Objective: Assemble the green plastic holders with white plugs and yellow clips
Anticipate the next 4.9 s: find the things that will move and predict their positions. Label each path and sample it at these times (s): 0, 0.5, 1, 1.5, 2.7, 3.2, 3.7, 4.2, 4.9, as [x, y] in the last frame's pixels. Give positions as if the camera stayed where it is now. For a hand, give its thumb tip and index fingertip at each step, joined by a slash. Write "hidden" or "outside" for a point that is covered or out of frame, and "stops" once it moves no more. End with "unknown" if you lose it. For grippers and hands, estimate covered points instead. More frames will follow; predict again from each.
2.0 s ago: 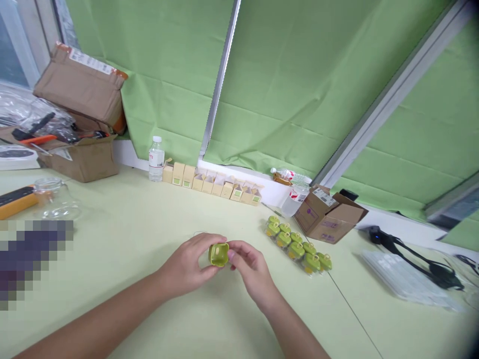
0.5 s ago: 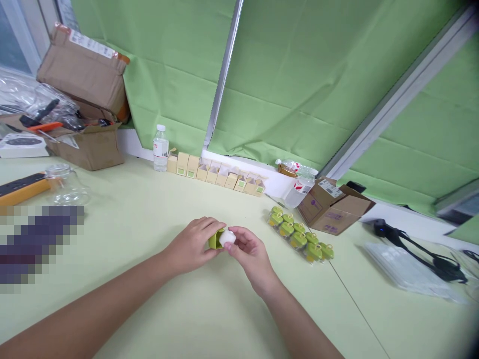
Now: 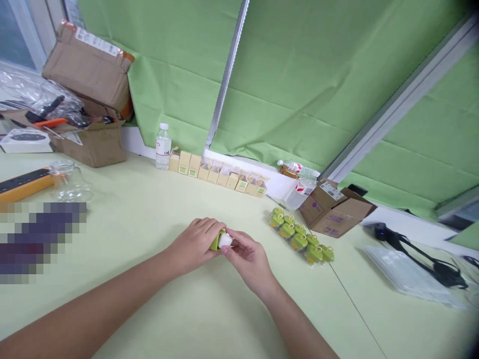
green plastic holder with yellow loop: [217, 240] [218, 238] [224, 234] [226, 237] [219, 227] [221, 242] [214, 219] [207, 221] [205, 224]
white plug: [225, 240] [227, 239] [233, 236] [233, 240] [225, 231] [227, 245] [218, 223] hidden hidden
left hand: [220, 247]/[227, 234] [224, 250]/[231, 218] [229, 231]/[233, 228] [228, 232]/[233, 227] [221, 223]/[228, 221] [224, 231]/[234, 233] [217, 212]/[216, 217] [215, 228]/[210, 219] [212, 234]/[211, 222]
right hand: [225, 248]/[224, 231] [226, 244]/[229, 236] [231, 244]/[235, 233] [230, 250]/[234, 237] [238, 236]/[246, 228] [234, 237]/[237, 232] [232, 240]/[232, 237] stops

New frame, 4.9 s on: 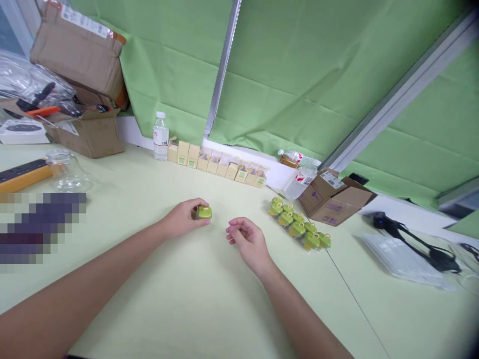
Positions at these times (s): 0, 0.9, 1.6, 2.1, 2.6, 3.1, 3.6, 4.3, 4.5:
green plastic holder with yellow loop: [204, 211] [176, 174] stops
clear plastic cup base: [204, 218] [177, 180] stops
green plastic holder: [312, 238] [312, 238] [310, 240] [224, 234] [223, 230] [245, 226] [232, 224] hidden hidden
white plug: hidden hidden hidden hidden hidden [242, 231] [230, 232] [222, 238] [225, 237]
clear plastic cup base: [308, 245] [308, 245] [306, 246] [216, 236] [214, 232] [209, 212] [205, 210] [200, 206] [200, 206]
left hand: [211, 221]/[209, 210] [183, 182]/[179, 168] [221, 238]/[222, 245] [225, 246]/[231, 222] [225, 242]/[228, 224] [214, 219]/[212, 204] [216, 224]/[226, 204] [217, 242]/[240, 233] [220, 243]/[241, 231]
right hand: [230, 228]/[230, 225] [235, 225]/[231, 225] [319, 240]/[316, 241] [233, 229]/[228, 229] [232, 226]/[228, 224] [250, 217]/[250, 221] [231, 226]/[232, 219] [223, 231]/[219, 225] [223, 233]/[220, 229]

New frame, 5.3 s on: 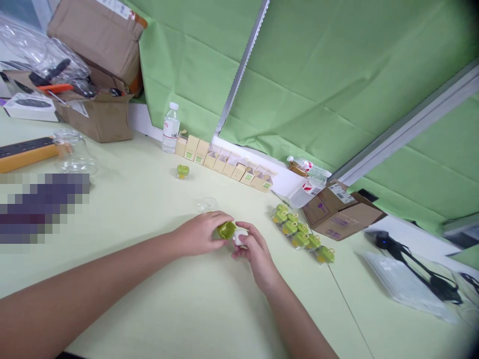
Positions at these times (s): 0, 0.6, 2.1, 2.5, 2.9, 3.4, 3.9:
green plastic holder: [227, 229] [227, 220] [235, 230] [236, 234] [235, 233] [240, 229] [236, 230]
left hand: [225, 240]/[235, 226] [231, 232]/[230, 213] [235, 243]/[235, 222] [236, 246]/[235, 229] [236, 245]/[235, 230] [237, 241]/[241, 219] [229, 233]/[237, 232]
right hand: [240, 235]/[237, 225] [235, 239]/[234, 225] [244, 230]/[241, 228] [243, 234]/[243, 234] [244, 232]/[240, 232] [246, 232]/[243, 226] [231, 241]/[241, 229]

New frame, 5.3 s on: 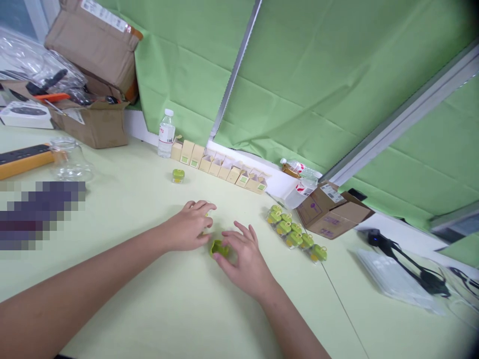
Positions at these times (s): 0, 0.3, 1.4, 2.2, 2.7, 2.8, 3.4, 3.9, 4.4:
green plastic holder: [219, 248] [220, 249] [220, 249] [220, 249] [220, 249] [220, 249] [218, 249] [223, 233] [226, 228]
yellow loop clip: hidden [205, 236] hidden [209, 236] [211, 230] [219, 226] [247, 237] [234, 237] hidden
left hand: [210, 232]/[208, 232] [208, 206]/[205, 210] [225, 228]/[227, 230] [203, 237]/[210, 240] [209, 232]/[213, 236] [217, 229]/[220, 231] [219, 259]/[229, 243] [217, 240]/[232, 232] [218, 233]/[230, 223]
right hand: [220, 254]/[223, 251] [247, 226]/[251, 234] [209, 267]/[194, 264] [232, 241]/[229, 225] [243, 232]/[241, 225] [241, 233]/[240, 226] [244, 233]/[249, 240] [235, 242]/[235, 243] [233, 244]/[223, 235]

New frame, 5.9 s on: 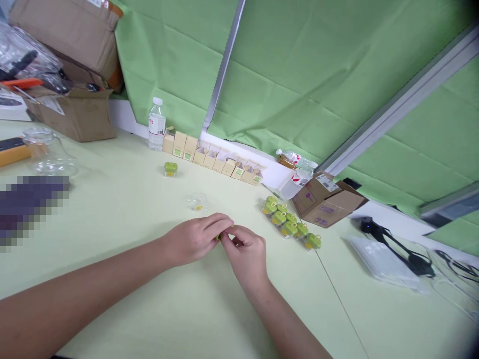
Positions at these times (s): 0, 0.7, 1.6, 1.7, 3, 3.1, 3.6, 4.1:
green plastic holder: [219, 236] [221, 226] [225, 236] [225, 236] [225, 237] [225, 236] [233, 229] [228, 231]
left hand: [215, 233]/[234, 229] [217, 232]/[229, 218] [219, 236]/[241, 226] [219, 237]/[241, 226] [218, 241]/[238, 230] [219, 242]/[237, 228] [222, 240]/[232, 219] [225, 243]/[233, 224]
right hand: [226, 233]/[219, 236] [225, 227]/[224, 220] [224, 229]/[224, 228] [224, 229]/[225, 228] [224, 231]/[219, 230] [224, 229]/[219, 230] [231, 227]/[225, 231] [221, 233]/[214, 232]

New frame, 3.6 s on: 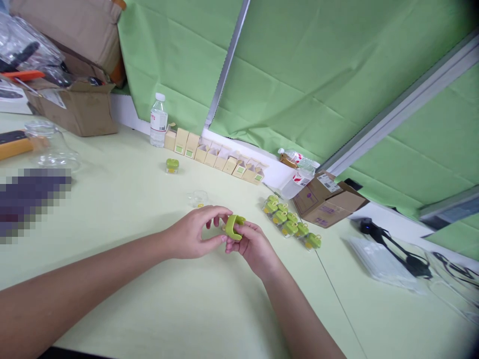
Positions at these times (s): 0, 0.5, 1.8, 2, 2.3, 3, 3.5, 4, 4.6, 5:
green plastic holder: [235, 227] [230, 229] [218, 214] [215, 210] [213, 211] [216, 219] [213, 227] [217, 217] [225, 212] [226, 211]
white plug: hidden hidden [232, 219] [233, 218] [232, 219] [226, 221] [223, 225] [226, 221] [232, 218] [232, 218]
yellow loop clip: [223, 226] [218, 231] hidden hidden hidden hidden hidden hidden [217, 206] [217, 206]
left hand: [224, 238]/[234, 217] [227, 241]/[235, 222] [215, 220]/[227, 206] [213, 218]/[223, 203] [210, 219]/[223, 206] [210, 223]/[226, 213] [210, 228]/[228, 221] [220, 231]/[231, 208] [222, 213]/[224, 197] [223, 215]/[224, 200]
right hand: [233, 225]/[226, 228] [223, 230]/[216, 229] [228, 224]/[231, 215] [229, 224]/[234, 213] [228, 225]/[234, 212] [224, 228]/[227, 215] [220, 231]/[219, 217] [225, 225]/[223, 211] [231, 225]/[238, 215] [230, 226]/[237, 214]

